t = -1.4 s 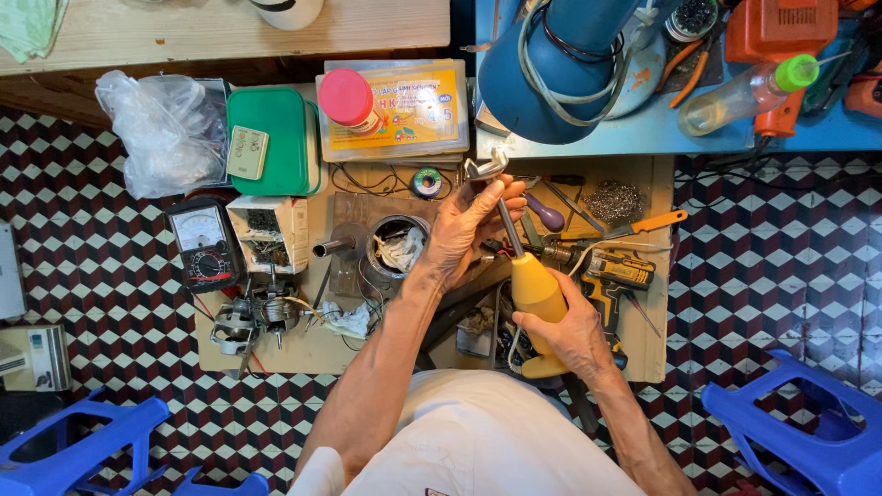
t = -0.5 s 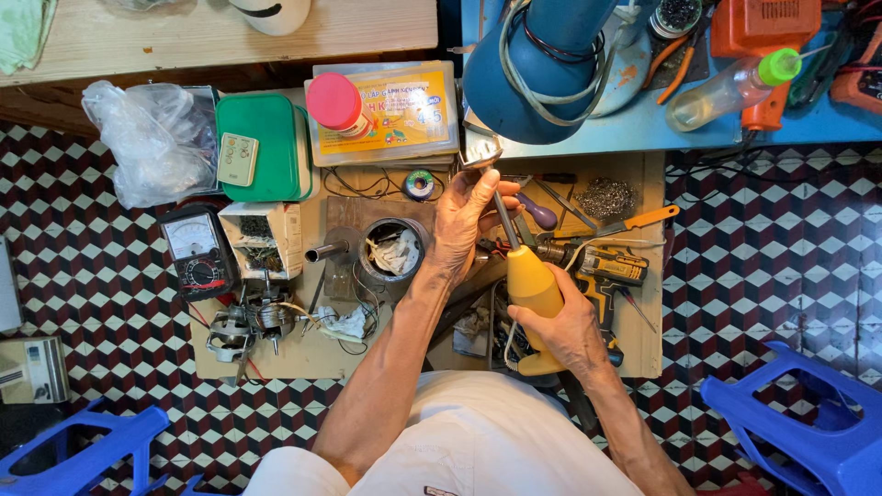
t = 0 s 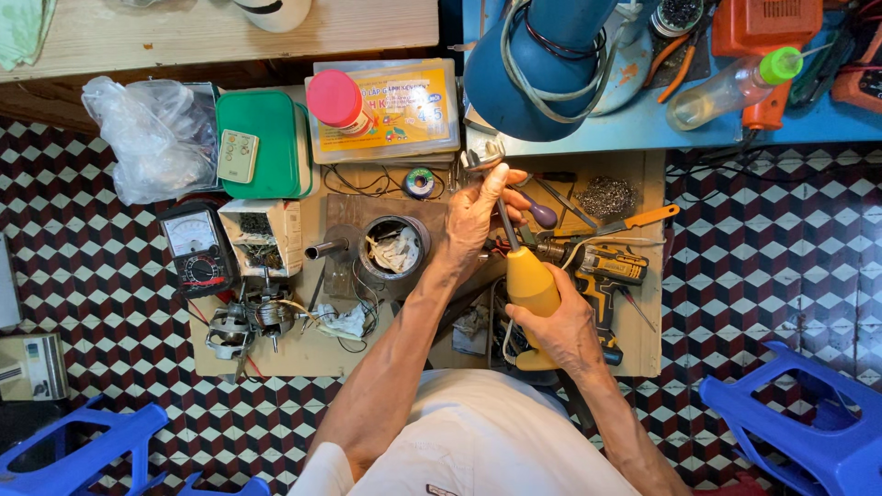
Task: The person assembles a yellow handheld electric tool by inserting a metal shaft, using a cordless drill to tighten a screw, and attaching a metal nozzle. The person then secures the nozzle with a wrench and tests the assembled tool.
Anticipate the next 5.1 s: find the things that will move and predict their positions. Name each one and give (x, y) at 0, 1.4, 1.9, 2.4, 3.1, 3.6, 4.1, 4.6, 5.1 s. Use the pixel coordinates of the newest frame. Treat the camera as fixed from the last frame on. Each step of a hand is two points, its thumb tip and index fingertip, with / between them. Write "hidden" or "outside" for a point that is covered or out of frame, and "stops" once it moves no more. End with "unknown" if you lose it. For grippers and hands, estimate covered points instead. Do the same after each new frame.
yellow handheld electric tool with metal shaft: (531, 285) (537, 278) (536, 279) (536, 280) (546, 288) stops
bell-shaped metal nozzle: (482, 157) (484, 151) (481, 150) (489, 148) (489, 181) (454, 200) (448, 210) (447, 203) (445, 210)
left hand: (497, 171)/(520, 177) (490, 174)/(503, 171) (489, 170)/(500, 164) (502, 166)/(523, 163) (479, 191)/(470, 173) (456, 191)/(455, 161) (456, 171)/(446, 174) (443, 227)/(448, 171) (441, 207)/(453, 182)
right hand: (509, 309)/(540, 266) (517, 299)/(548, 258) (516, 302)/(545, 260) (515, 304)/(548, 260) (524, 312)/(554, 263) (541, 314)/(559, 262) stops

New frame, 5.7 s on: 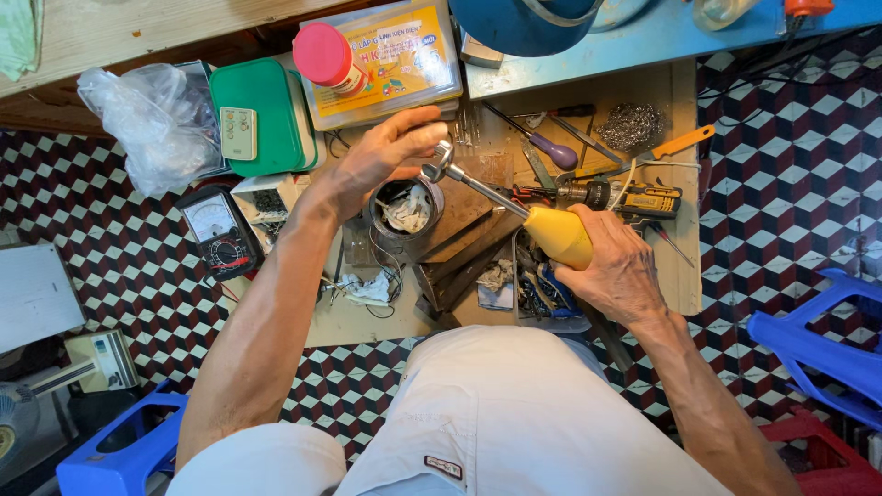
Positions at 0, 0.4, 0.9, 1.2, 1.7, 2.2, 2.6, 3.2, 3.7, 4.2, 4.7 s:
yellow handheld electric tool with metal shaft: (558, 237) (557, 237) (556, 238) (555, 239) (555, 236) (509, 251) (464, 281) (478, 284) (480, 283) (472, 289) (464, 278)
bell-shaped metal nozzle: (438, 161) (440, 161) (438, 163) (436, 160) (450, 132) (480, 99) (535, 133) (555, 113) (551, 120) (550, 128) (547, 128)
left hand: (440, 139)/(438, 118) (442, 157)/(448, 129) (445, 169)/(455, 149) (443, 161)/(455, 124) (454, 147)/(445, 84) (497, 167)/(516, 154) (512, 197)/(523, 175) (520, 209)/(529, 178) (519, 203)/(529, 180) (525, 206)/(528, 183) (522, 199)/(522, 172)
right hand: (560, 268)/(572, 209) (562, 267)/(574, 209) (560, 268)/(570, 210) (556, 270)/(566, 210) (547, 269)/(564, 212) (478, 268)/(513, 235) (600, 183)/(585, 177) (573, 114)/(553, 103) (568, 123)/(550, 113) (565, 131)/(551, 116) (561, 131)/(548, 115)

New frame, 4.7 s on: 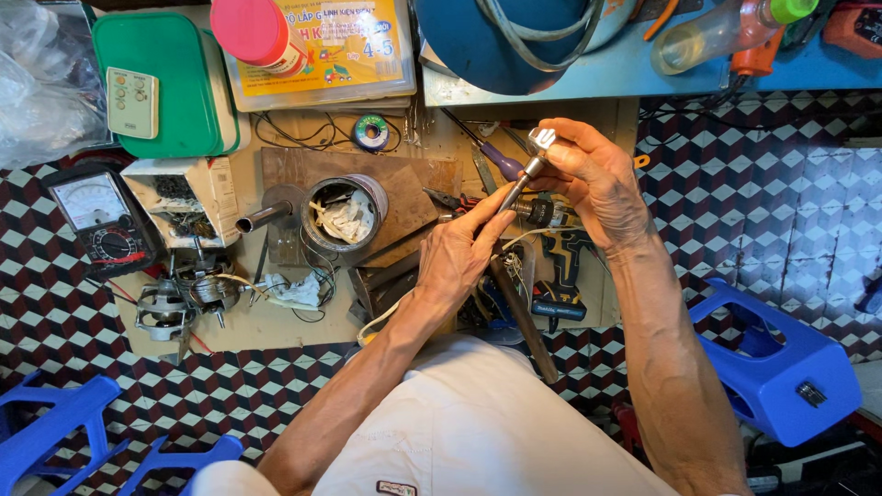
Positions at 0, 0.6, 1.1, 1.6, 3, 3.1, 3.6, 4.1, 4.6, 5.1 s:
yellow handheld electric tool with metal shaft: (441, 296) (446, 301) (426, 306) (419, 308) (416, 309) (416, 310) (458, 280) (486, 272) (554, 257) (549, 252)
bell-shaped metal nozzle: (542, 142) (533, 142) (539, 177) (539, 200) (541, 213) (542, 214) (517, 207) (514, 169) (457, 88) (439, 94)
left hand: (509, 216)/(509, 184) (502, 206)/(515, 200) (503, 225)/(509, 216) (501, 237)/(508, 224) (499, 247)/(508, 239) (501, 248)/(509, 239) (489, 247)/(494, 230) (510, 216)/(503, 196) (425, 84)/(452, 52) (436, 82)/(446, 82)
right hand: (559, 149)/(543, 126) (552, 148)/(534, 125) (556, 164)/(534, 153) (553, 186)/(534, 177) (545, 239)/(532, 169) (548, 241)/(540, 165) (471, 295)/(486, 232) (472, 227)/(484, 221) (492, 182)/(506, 203) (477, 175)/(497, 200)

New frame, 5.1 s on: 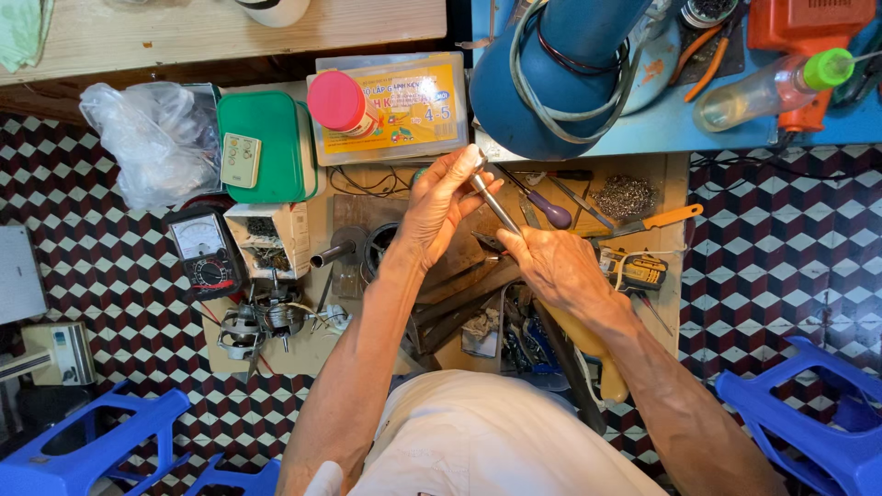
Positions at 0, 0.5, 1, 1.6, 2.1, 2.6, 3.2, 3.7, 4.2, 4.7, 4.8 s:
yellow handheld electric tool with metal shaft: (572, 310) (569, 305) (588, 279) (642, 230) (659, 234) (663, 234) (655, 243) (647, 242) stops
bell-shaped metal nozzle: (470, 165) (468, 166) (479, 165) (479, 176) (485, 188) (488, 197) (486, 203) (477, 203) (466, 209) (471, 201) (469, 202)
left hand: (467, 157)/(477, 155) (476, 153)/(473, 155) (484, 160)/(485, 153) (488, 162)/(480, 169) (494, 172)/(481, 183) (496, 198)/(483, 184) (490, 227)/(477, 194) (475, 193)/(468, 155) (468, 169)/(469, 220) (472, 226)/(476, 176) (473, 223)/(478, 179)
right hand: (503, 236)/(523, 257) (505, 231)/(527, 251) (523, 226)/(547, 240) (551, 212)/(585, 227) (563, 216)/(594, 227) (562, 224)/(591, 231) (558, 234)/(589, 246) (555, 230)/(586, 243) (546, 232)/(579, 236) stops

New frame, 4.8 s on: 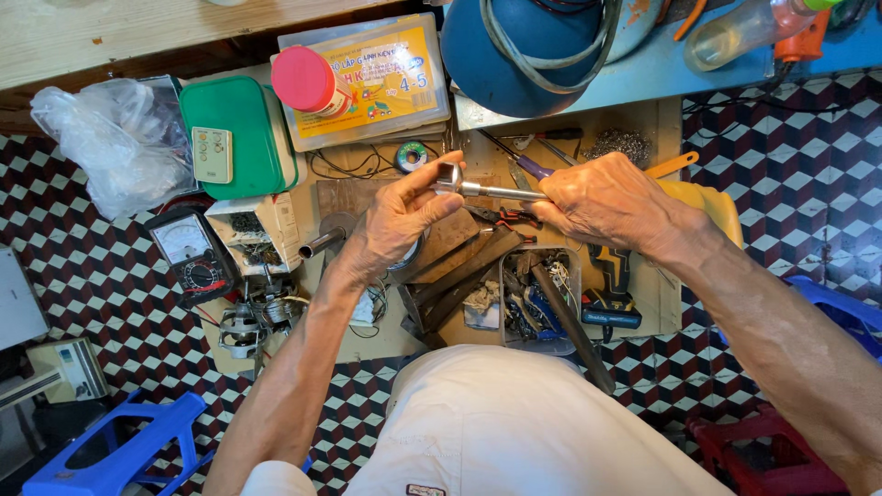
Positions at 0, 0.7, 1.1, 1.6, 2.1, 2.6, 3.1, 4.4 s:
yellow handheld electric tool with metal shaft: (641, 207) (646, 207) (641, 209) (636, 215) (641, 219) (645, 220) (654, 219) (616, 235)
bell-shaped metal nozzle: (451, 180) (451, 191) (453, 186) (449, 180) (452, 186) (450, 184) (451, 186) (461, 159)
left hand: (457, 202)/(459, 155) (456, 174)/(462, 194) (442, 165)/(458, 163) (456, 194)/(455, 149) (457, 183)/(454, 157) (462, 141)/(450, 174) (467, 139)/(448, 188) (440, 127)/(443, 204)

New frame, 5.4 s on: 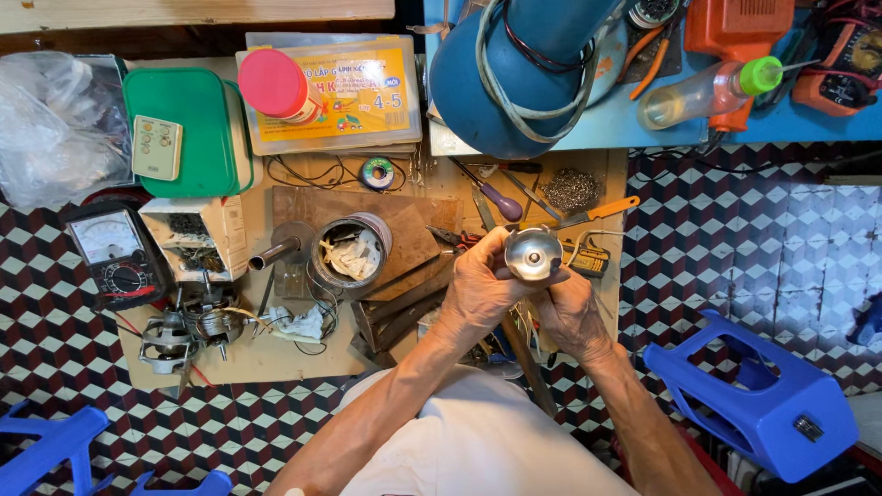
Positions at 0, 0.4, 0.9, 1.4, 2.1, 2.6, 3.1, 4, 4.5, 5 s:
yellow handheld electric tool with metal shaft: (551, 306) (560, 311) (559, 313) (557, 317) (565, 330) (564, 332) (568, 338) (569, 344) stops
bell-shaped metal nozzle: (532, 254) (546, 257) (536, 249) (527, 243) (478, 196) (482, 198) (488, 201) (481, 224) (478, 227) (473, 252)
left hand: (551, 279)/(535, 250) (553, 281)/(550, 251) (556, 273)/(543, 248) (543, 263)/(541, 238) (486, 256)/(494, 215) (491, 266)/(496, 218) (481, 272)/(492, 229) (491, 243)/(508, 225) (495, 245)/(503, 235) (493, 243)/(495, 221)
right hand: (530, 283)/(535, 282) (536, 289)/(544, 289) (528, 298)/(536, 292) (532, 288)/(530, 281) (509, 259)/(524, 277) (510, 261)/(526, 280) (512, 268)/(512, 271) (507, 277)/(516, 286) (506, 282)/(525, 292) (501, 295)/(529, 311)

